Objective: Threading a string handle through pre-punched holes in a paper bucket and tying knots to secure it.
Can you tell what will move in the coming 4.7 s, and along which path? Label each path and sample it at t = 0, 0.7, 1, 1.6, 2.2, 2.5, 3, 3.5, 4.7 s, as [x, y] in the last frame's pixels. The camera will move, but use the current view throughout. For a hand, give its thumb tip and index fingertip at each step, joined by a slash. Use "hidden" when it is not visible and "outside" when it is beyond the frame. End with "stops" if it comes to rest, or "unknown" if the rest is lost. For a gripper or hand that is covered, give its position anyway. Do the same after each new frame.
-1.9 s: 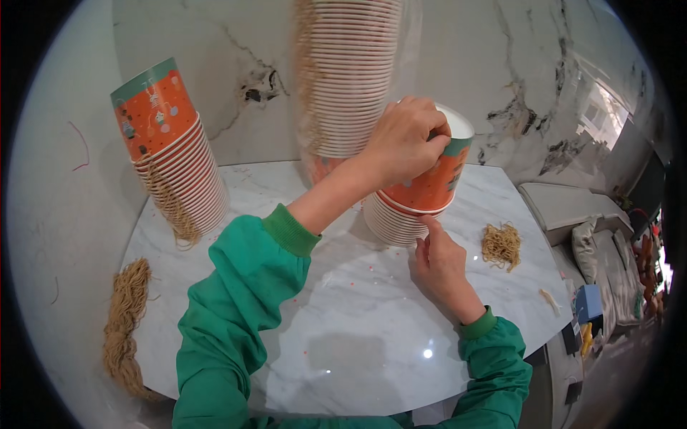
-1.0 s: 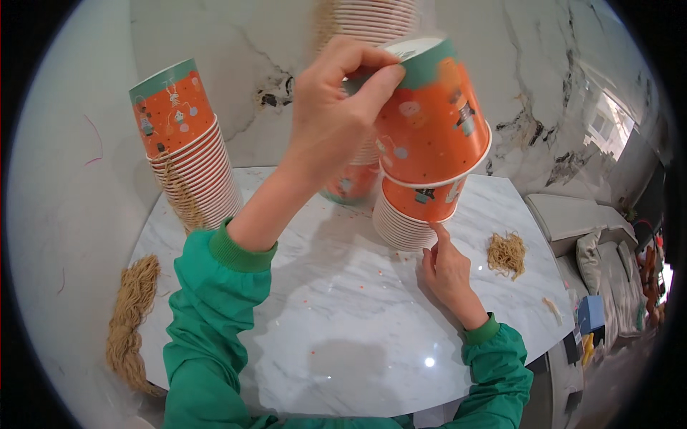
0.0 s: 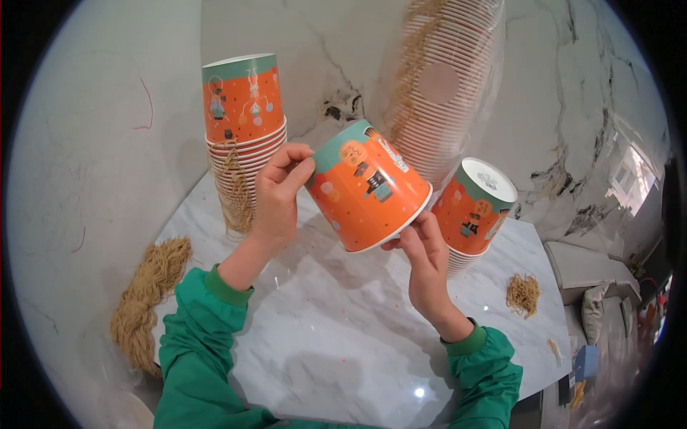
orange Halloween paper bucket: [368, 188] [354, 192] [356, 191] [368, 204] [363, 200] [360, 205] [373, 219] [368, 214] [367, 205]
left hand: [306, 161]/[308, 156] [313, 165]/[314, 160] [317, 169]/[315, 162] [315, 197]/[314, 189] [317, 193]/[319, 181] [320, 183]/[315, 179] [327, 217]/[318, 209] [329, 198]/[320, 200] [329, 201]/[316, 207]
right hand: [392, 239]/[396, 213] [377, 235]/[377, 227] [378, 239]/[378, 232] [406, 234]/[402, 224] [381, 254]/[381, 242] [380, 264]/[379, 252] [403, 247]/[402, 237] [396, 255]/[397, 247] [401, 252]/[399, 247]

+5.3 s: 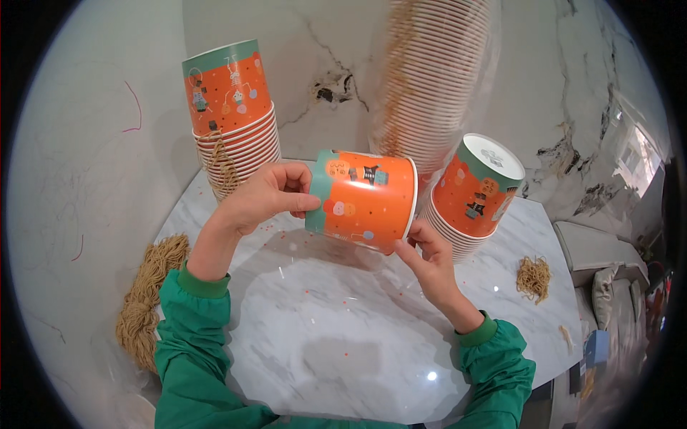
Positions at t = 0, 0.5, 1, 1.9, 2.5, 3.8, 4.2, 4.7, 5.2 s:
orange Halloween paper bucket: [362, 201] [360, 206] [341, 240] [364, 257] [382, 235] [387, 225] [364, 213] [363, 210] [377, 221]
left hand: [318, 200]/[304, 197] [307, 173]/[295, 185] [304, 164]/[312, 156] [344, 216]/[357, 212] [363, 231]/[372, 216] [384, 255]/[389, 228] [388, 258]/[389, 235] stops
right hand: [394, 247]/[393, 238] [404, 246]/[401, 238] [405, 257]/[399, 248] [415, 230]/[414, 204] [381, 271]/[401, 210] [402, 236]/[408, 227] [402, 238]/[407, 228] [406, 242]/[410, 232] [409, 242]/[413, 232]

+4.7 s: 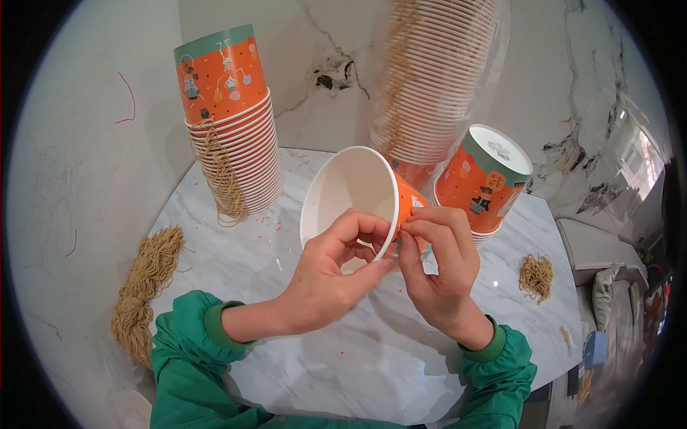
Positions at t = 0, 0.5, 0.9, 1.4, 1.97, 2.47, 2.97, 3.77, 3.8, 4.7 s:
orange Halloween paper bucket: [363, 202] [377, 214] [393, 239] [383, 232] [370, 232] [368, 190] [398, 230] [390, 248] [389, 249] [388, 254]
left hand: [388, 263]/[392, 233] [386, 259]/[390, 230] [370, 240]/[382, 216] [361, 229]/[374, 204] [365, 237]/[380, 219] [368, 261]/[368, 255] [358, 281]/[355, 280] [362, 243]/[362, 221] [360, 220]/[361, 193] [364, 207]/[375, 215]
right hand: [408, 238]/[412, 227] [411, 237]/[416, 227] [411, 212]/[411, 209] [428, 219]/[401, 188] [401, 232]/[390, 189] [417, 253]/[416, 240] [443, 282]/[443, 265] [433, 305]/[426, 295] [432, 304]/[425, 294] [383, 219]/[372, 175]

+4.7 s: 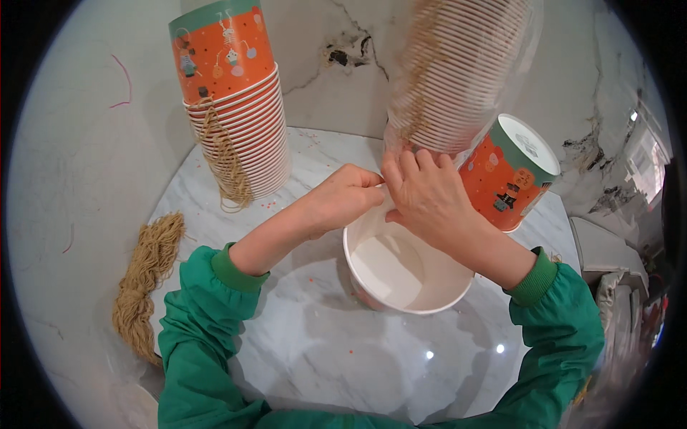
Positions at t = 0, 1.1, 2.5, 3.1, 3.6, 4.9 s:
orange Halloween paper bucket: [406, 252] [395, 251] [382, 222] stops
left hand: [380, 196]/[391, 205] [385, 189]/[392, 203] [345, 158]/[345, 144] [411, 316]/[446, 313] [410, 335]/[434, 331] [406, 331]/[427, 324]
right hand: [399, 208]/[390, 161] [395, 188]/[409, 181] [549, 304]/[549, 304] [570, 306]/[571, 304] [556, 302]/[556, 297] [530, 304]/[531, 299]

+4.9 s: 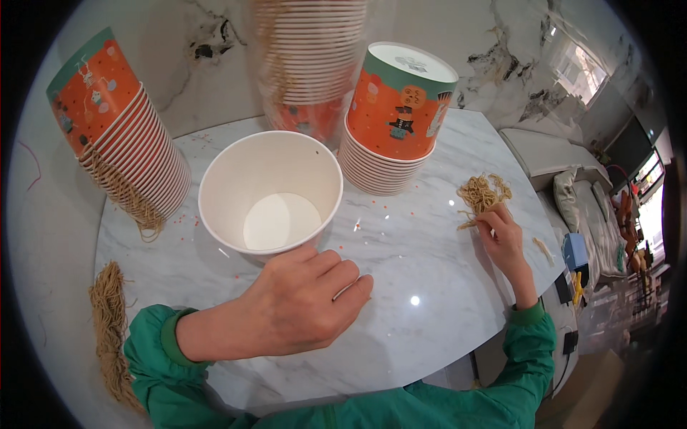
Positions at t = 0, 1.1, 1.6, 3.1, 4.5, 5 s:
single piece of tan twine: hidden [414, 254] [414, 254] [429, 231] [380, 305] [375, 285]
left hand: [342, 298]/[358, 284] [373, 272]/[371, 264] [379, 264]/[375, 260] [419, 232]/[414, 232] [308, 324]/[312, 323] [290, 297]/[288, 292]
right hand: [481, 225]/[480, 221] [459, 237]/[455, 230] [445, 246]/[445, 241] [441, 232]/[443, 228] [395, 259]/[382, 243] [316, 286]/[313, 282]

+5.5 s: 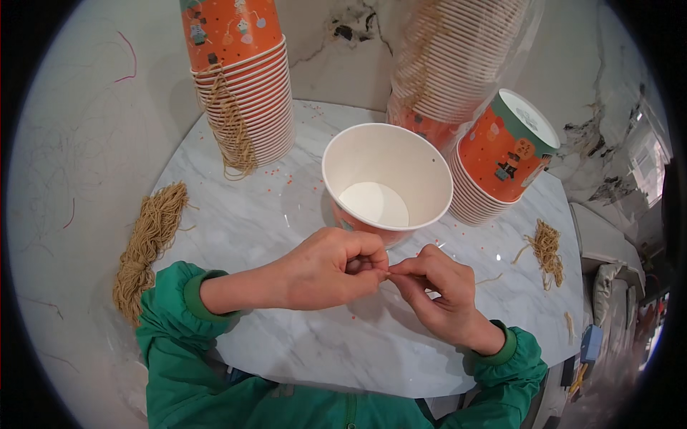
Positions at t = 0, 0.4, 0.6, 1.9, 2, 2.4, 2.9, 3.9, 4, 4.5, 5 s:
orange Halloween paper bucket: [385, 182] [385, 182] [385, 182] [385, 182] [385, 182] [371, 172] [379, 170] [377, 169] [377, 169] [371, 179] [364, 186]
single piece of tan twine: [479, 282] [481, 282] [480, 283] [414, 299] [413, 299] [417, 300] stops
left hand: [375, 281]/[378, 279] [384, 271]/[383, 279] [377, 278]/[378, 284] [313, 192]/[346, 171] [307, 185]/[335, 168] [372, 230]/[387, 219] [396, 221]/[411, 209] [401, 223]/[409, 209] [402, 222]/[409, 208] [395, 209]/[398, 208] [399, 210]/[394, 211]
right hand: [394, 281]/[394, 270] [399, 278]/[396, 269] [398, 280]/[393, 272] [406, 263]/[410, 258] [407, 258]/[410, 253] [411, 242]/[415, 235] [418, 225]/[422, 223] [413, 224]/[416, 221] [413, 223]/[416, 220] [407, 222]/[411, 222] [409, 218]/[410, 221]

